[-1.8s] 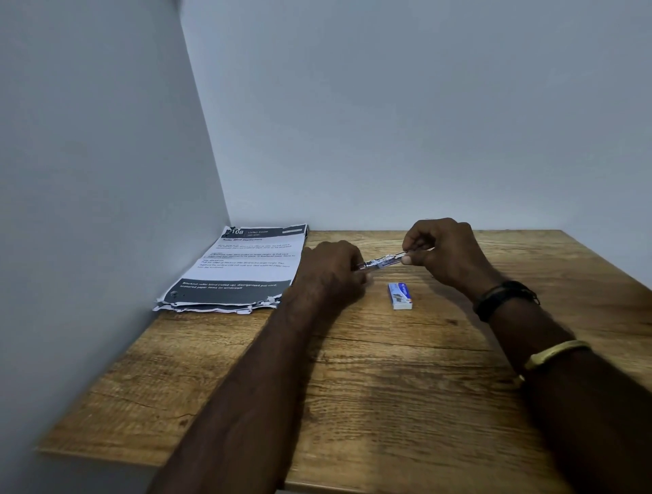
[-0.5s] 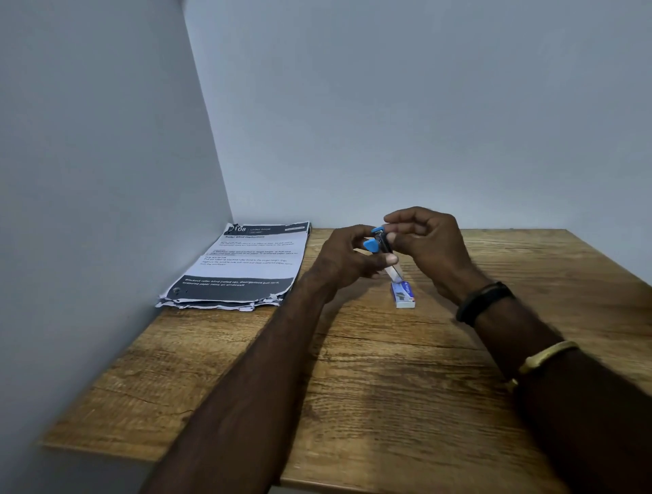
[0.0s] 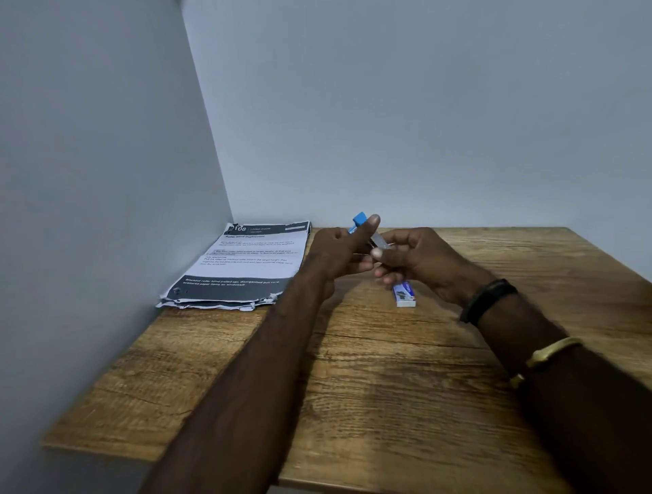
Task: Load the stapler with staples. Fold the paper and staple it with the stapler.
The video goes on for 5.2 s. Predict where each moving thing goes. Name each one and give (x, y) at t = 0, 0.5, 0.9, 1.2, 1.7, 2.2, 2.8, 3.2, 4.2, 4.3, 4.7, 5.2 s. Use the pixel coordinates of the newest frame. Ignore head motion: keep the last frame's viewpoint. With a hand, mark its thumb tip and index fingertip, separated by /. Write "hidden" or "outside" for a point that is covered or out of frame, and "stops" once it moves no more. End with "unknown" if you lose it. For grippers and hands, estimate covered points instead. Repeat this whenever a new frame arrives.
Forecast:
blue and silver stapler: (372, 236) (386, 254) (388, 253) (395, 252) (398, 266) (415, 281) (418, 284) (421, 286) (421, 286) (421, 286) hidden hidden
printed paper sheet 3108: (244, 263) (244, 263) (244, 263) (244, 263) (244, 263) (244, 263) (244, 263) (256, 262) (264, 241) (266, 235) (303, 256) (353, 272)
left hand: (377, 214)/(372, 245) (372, 225)/(374, 255) (370, 221)/(372, 257) (350, 220)/(358, 253) (363, 239)/(359, 267) (373, 265)/(367, 278) (325, 245)/(325, 254) (223, 256)/(218, 253) (219, 247)/(220, 241) (226, 242)/(225, 236) (255, 237)/(256, 224) (311, 248)/(307, 235)
right hand: (373, 254)/(369, 246) (381, 235)/(375, 261) (378, 234)/(374, 258) (381, 234)/(388, 258) (387, 265)/(418, 267) (394, 282)/(425, 273) (341, 238)/(338, 244) (296, 249)/(304, 240) (305, 232)/(305, 231) (310, 227)/(307, 227) (350, 215)/(350, 212) (395, 237)/(393, 231)

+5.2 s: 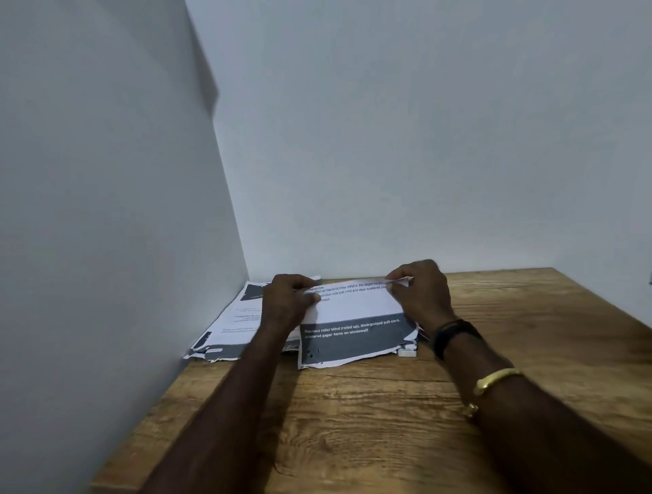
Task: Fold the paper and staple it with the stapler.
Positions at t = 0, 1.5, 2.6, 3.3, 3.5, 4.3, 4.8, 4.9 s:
blue and silver stapler: hidden (407, 320) (365, 259) (344, 262) (345, 260) (377, 254) (380, 345) (378, 346)
printed paper sheet 3108: (357, 318) (339, 301) (363, 313) (365, 315) (364, 316) (358, 300) (345, 291) (347, 289)
left hand: (319, 298)/(315, 287) (291, 288)/(293, 292) (327, 281)/(330, 287) (325, 279)/(328, 281) (328, 277)/(323, 280) (320, 292)/(312, 285) (305, 291)/(297, 282) (305, 290)/(297, 283)
right hand: (391, 285)/(388, 280) (407, 318)/(425, 316) (358, 264)/(356, 255) (338, 271)/(334, 261) (340, 268)/(338, 263) (368, 260)/(377, 265) (361, 336)/(382, 323) (361, 340)/(381, 327)

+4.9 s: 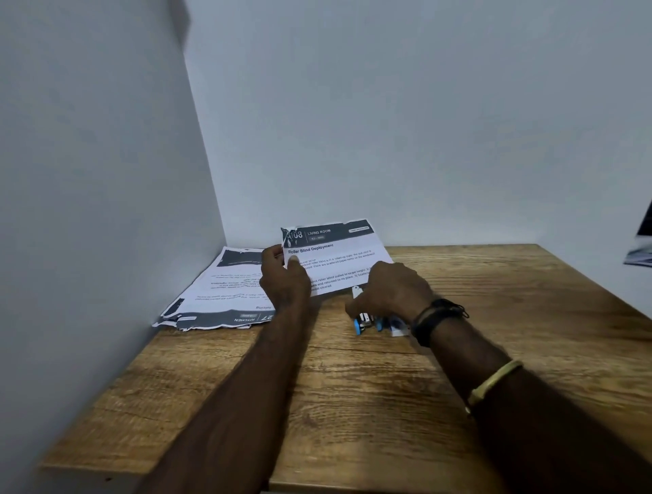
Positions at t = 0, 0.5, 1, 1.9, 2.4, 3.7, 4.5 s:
printed paper sheet 3108: (334, 258) (341, 254) (381, 246) (450, 263) (447, 263) (471, 260) (471, 260)
printed paper sheet 2727: (222, 290) (222, 290) (222, 290) (222, 290) (222, 290) (265, 287) (302, 262)
left hand: (289, 258)/(280, 249) (297, 258)/(288, 250) (352, 258)/(338, 232) (433, 264)/(425, 252) (436, 256)/(425, 252) (255, 274)/(244, 270) (251, 251)/(255, 240)
right hand: (348, 311)/(369, 299) (394, 252)/(394, 261) (456, 252)/(444, 236) (505, 258)/(505, 253) (498, 253)/(499, 249) (294, 266)/(300, 262) (337, 245)/(334, 231)

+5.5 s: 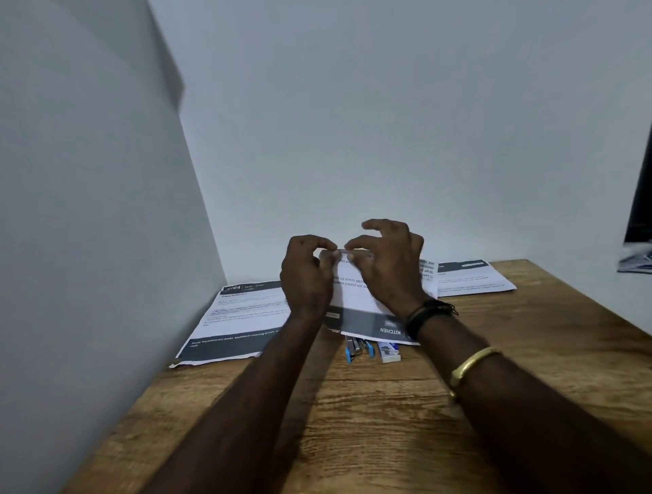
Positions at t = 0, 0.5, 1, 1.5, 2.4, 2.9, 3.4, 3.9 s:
blue and silver stapler: (358, 348) (358, 348) (358, 348) (360, 350) (338, 271) (344, 256) (334, 257) (340, 254)
printed paper sheet 2727: (362, 300) (355, 260) (346, 289) (341, 302) (352, 324) (354, 319) (358, 320) (360, 319)
left hand: (334, 249)/(334, 248) (318, 247)/(316, 245) (317, 288)/(307, 277) (319, 302)/(310, 287) (322, 296)/(314, 286) (323, 292)/(321, 282) (328, 286)/(313, 272) (327, 289)/(313, 285)
right hand: (353, 254)/(349, 247) (395, 255)/(388, 252) (392, 286)/(385, 288) (330, 354)/(367, 331) (339, 283)/(338, 284) (339, 270)/(339, 260) (336, 272)/(332, 265) (337, 270)/(339, 266)

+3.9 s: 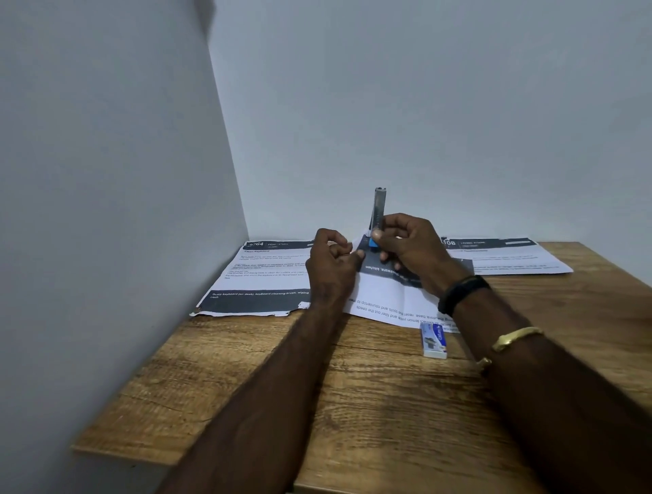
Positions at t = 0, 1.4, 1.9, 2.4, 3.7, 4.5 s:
blue and silver stapler: (378, 218) (386, 310) stops
printed paper sheet 2727: (397, 288) (374, 244) (374, 244) (395, 246) (478, 257) (505, 255)
left hand: (361, 253)/(347, 248) (344, 255)/(335, 227) (348, 256)/(334, 231) (366, 258)/(356, 243) (462, 261)/(453, 258) (331, 226)/(330, 238)
right hand: (375, 234)/(376, 230) (366, 301)/(397, 302) (430, 244)/(432, 243) (455, 250)/(456, 240) (548, 259)/(556, 255) (367, 239)/(362, 239)

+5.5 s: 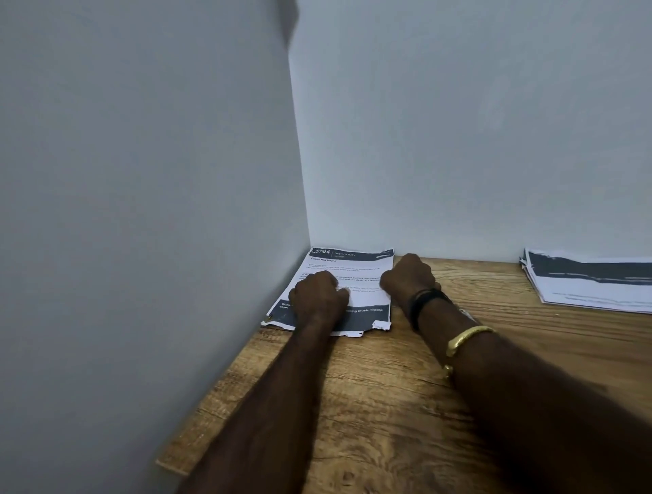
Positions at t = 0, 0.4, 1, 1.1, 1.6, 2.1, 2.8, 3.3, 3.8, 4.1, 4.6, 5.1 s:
blue and silver stapler: (485, 343) (485, 343) (485, 343) (485, 343) (485, 343) (485, 343) (485, 343) (491, 351) (487, 329) (480, 271) (479, 236) (465, 242)
printed paper sheet 2764: (344, 288) (364, 270) (422, 275) (432, 285) (463, 290) (473, 274) (455, 286) (437, 291) (430, 287) (450, 309) (467, 315) (472, 319)
left hand: (344, 287)/(336, 283) (338, 271)/(329, 263) (377, 257)/(378, 246) (390, 256)/(389, 245) (436, 244)/(443, 246) (430, 243)/(433, 244) (419, 279)/(412, 266) (419, 296)/(415, 272) (413, 291)/(408, 266) (425, 283)/(422, 272) (441, 283)/(449, 264) (446, 278)/(447, 263)
right hand: (391, 276)/(396, 272) (405, 268)/(404, 267) (480, 260)/(480, 250) (490, 269)/(485, 251) (501, 259)/(503, 246) (554, 257)/(541, 252) (543, 294)/(523, 295) (461, 350)/(489, 329) (480, 316)/(483, 323) (485, 272)/(473, 276) (466, 259)/(470, 242) (459, 271)/(460, 245)

